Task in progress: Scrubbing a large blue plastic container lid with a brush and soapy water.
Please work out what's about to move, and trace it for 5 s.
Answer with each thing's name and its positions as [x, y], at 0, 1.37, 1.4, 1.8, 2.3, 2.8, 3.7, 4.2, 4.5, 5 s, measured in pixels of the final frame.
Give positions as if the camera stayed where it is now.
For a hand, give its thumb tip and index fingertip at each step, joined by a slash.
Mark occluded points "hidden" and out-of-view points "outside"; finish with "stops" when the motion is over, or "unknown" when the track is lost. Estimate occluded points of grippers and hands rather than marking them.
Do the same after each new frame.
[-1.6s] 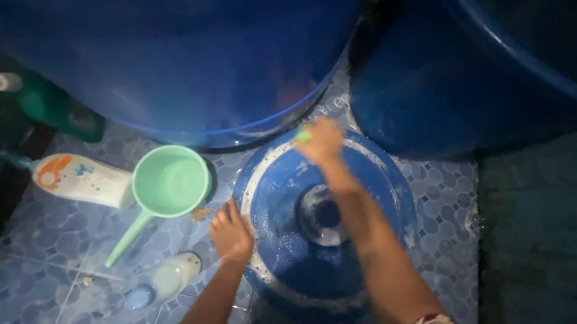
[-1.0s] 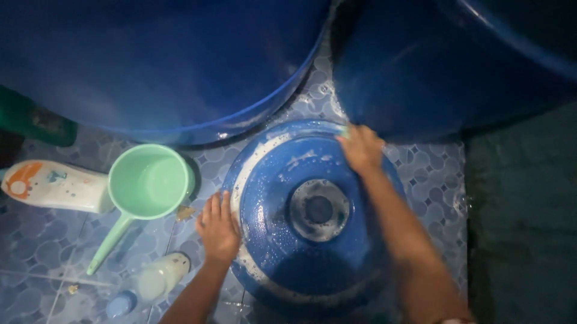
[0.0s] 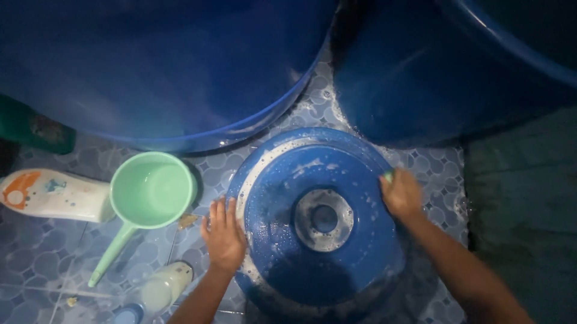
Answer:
green scrub brush with white bristles: [390, 179] [284, 135] [270, 142] [323, 129] [378, 167] [393, 202] [392, 261] [243, 296] [245, 296] [236, 289]
left hand: [236, 223]/[229, 198] [225, 226]/[215, 206] [224, 226]/[216, 205] [224, 225]/[217, 204] [224, 222]/[216, 206] [228, 220]/[211, 203] [233, 219]/[216, 207] [232, 216]/[214, 203] [229, 217]/[225, 215] [228, 226]/[223, 216]
right hand: [376, 176]/[390, 170] [274, 143]/[281, 131] [261, 152]/[268, 140] [304, 135]/[319, 126] [365, 169]/[379, 163] [386, 212]/[399, 200] [382, 271]/[398, 258] [240, 316]/[234, 312] [252, 304]/[247, 287] [235, 300]/[238, 271]

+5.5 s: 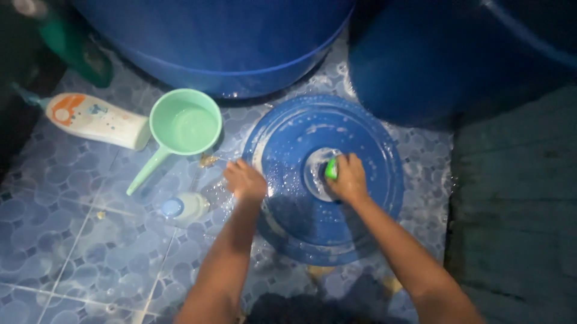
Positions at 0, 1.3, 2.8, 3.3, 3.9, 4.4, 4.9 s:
large round blue plastic lid: [325, 177] [347, 212] [431, 188] [453, 178] [451, 182] [461, 185] [440, 183]
green scrub brush with white bristles: [333, 168] [334, 138] [557, 98] outside [545, 67] [539, 81] [558, 139]
left hand: [255, 171]/[242, 166] [294, 171]/[264, 164] [425, 114]/[397, 90] [478, 130]/[468, 100] [472, 132]/[464, 101] [487, 135]/[492, 100] [403, 132]/[372, 100]
right hand: [322, 177]/[336, 161] [333, 147]/[330, 128] outside outside [553, 74]/outside [534, 85]/outside [553, 133]/[553, 113]

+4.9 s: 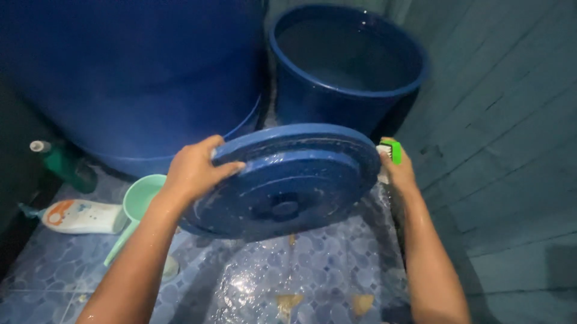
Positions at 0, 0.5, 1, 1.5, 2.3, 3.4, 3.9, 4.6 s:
large round blue plastic lid: [282, 191] [293, 184] [290, 181] [289, 185] [284, 181] [285, 172] [284, 176] [295, 182]
green scrub brush with white bristles: [390, 155] [355, 113] [353, 108] [332, 119] [378, 140] [371, 126] [372, 134] [374, 135]
left hand: [247, 165]/[227, 152] [278, 171]/[270, 159] [287, 164]/[277, 150] [288, 162]/[277, 149] [264, 163]/[249, 152] [267, 150]/[255, 137] [258, 156]/[247, 144] [266, 172]/[258, 160]
right hand: [382, 152]/[384, 140] [327, 120]/[351, 112] [322, 120]/[342, 105] [316, 123]/[334, 114] [381, 118]/[375, 125] [358, 114]/[360, 117] [364, 118]/[364, 126] [354, 121]/[353, 128]

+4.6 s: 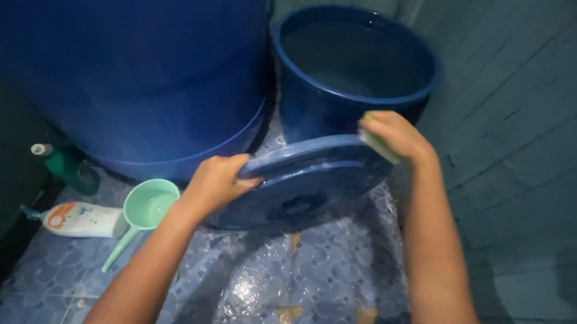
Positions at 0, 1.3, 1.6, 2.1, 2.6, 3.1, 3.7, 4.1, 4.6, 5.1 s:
large round blue plastic lid: [296, 191] [298, 188] [319, 195] [288, 194] [284, 188] [272, 180] [273, 183] [273, 182] [281, 182] [281, 192]
green scrub brush with white bristles: [379, 141] [327, 124] [379, 161] [428, 164] [382, 184] [380, 164] [320, 115] [303, 121] [332, 119] [336, 134]
left hand: [265, 181]/[257, 169] [288, 177]/[281, 164] [272, 200]/[267, 188] [244, 190]/[234, 184] [270, 157]/[261, 123] [271, 136]/[256, 105] [277, 146]/[256, 135] [285, 147]/[268, 135] [294, 148]/[275, 134] [298, 161]/[277, 147]
right hand: [356, 127]/[357, 134] [320, 133]/[331, 121] [377, 138]/[383, 145] [476, 146]/[435, 149] [388, 162]/[381, 165] [398, 144]/[382, 145] [306, 142]/[316, 106] [291, 153]/[302, 106] [316, 154]/[330, 111] [321, 166]/[336, 123]

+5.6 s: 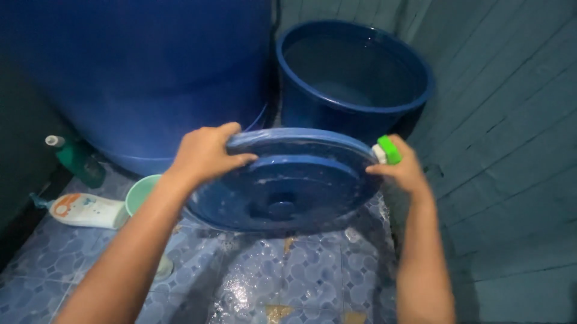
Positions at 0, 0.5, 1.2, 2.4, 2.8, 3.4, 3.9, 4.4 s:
large round blue plastic lid: [282, 187] [281, 194] [280, 196] [273, 196] [265, 195] [273, 192] [273, 196] [261, 194]
green scrub brush with white bristles: [387, 151] [364, 145] [295, 134] [337, 138] [361, 164] [349, 132] [341, 132] [366, 180]
left hand: [257, 158]/[241, 146] [269, 167]/[257, 157] [286, 164]/[275, 151] [287, 174]/[276, 157] [272, 167]/[252, 153] [291, 165]/[276, 151] [297, 166]/[282, 151] [241, 165]/[218, 156]
right hand: [364, 172]/[374, 149] [348, 135]/[356, 139] [292, 142]/[304, 122] [326, 142]/[337, 152] [352, 154]/[352, 159] [342, 140]/[347, 143] [333, 137]/[343, 132] [361, 156]/[353, 163]

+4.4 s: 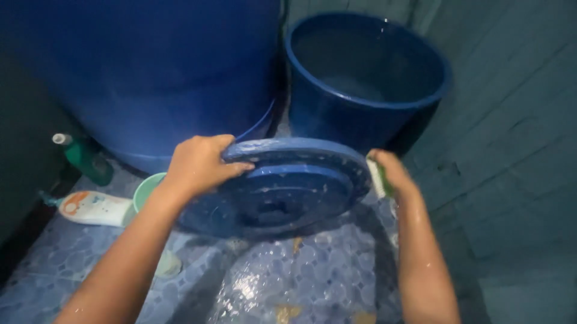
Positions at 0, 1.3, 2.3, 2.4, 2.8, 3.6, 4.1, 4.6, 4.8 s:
large round blue plastic lid: [273, 195] [274, 192] [272, 197] [274, 192] [273, 193] [270, 187] [282, 179] stops
green scrub brush with white bristles: [380, 176] [326, 124] [291, 159] [325, 132] [311, 140] [354, 141] [333, 124] [339, 120] [330, 127]
left hand: [251, 165]/[227, 157] [281, 156]/[266, 146] [284, 142]/[269, 146] [282, 142]/[268, 147] [282, 143]/[267, 147] [243, 165]/[228, 156] [274, 156]/[269, 139] [274, 148]/[265, 137] [276, 133]/[265, 138]
right hand: [375, 151]/[366, 158] [318, 126]/[332, 118] [289, 154]/[304, 140] [309, 142]/[325, 130] [299, 145]/[314, 134] [359, 134]/[358, 123] [318, 129]/[331, 114] [329, 118]/[339, 113] [288, 139]/[294, 127]

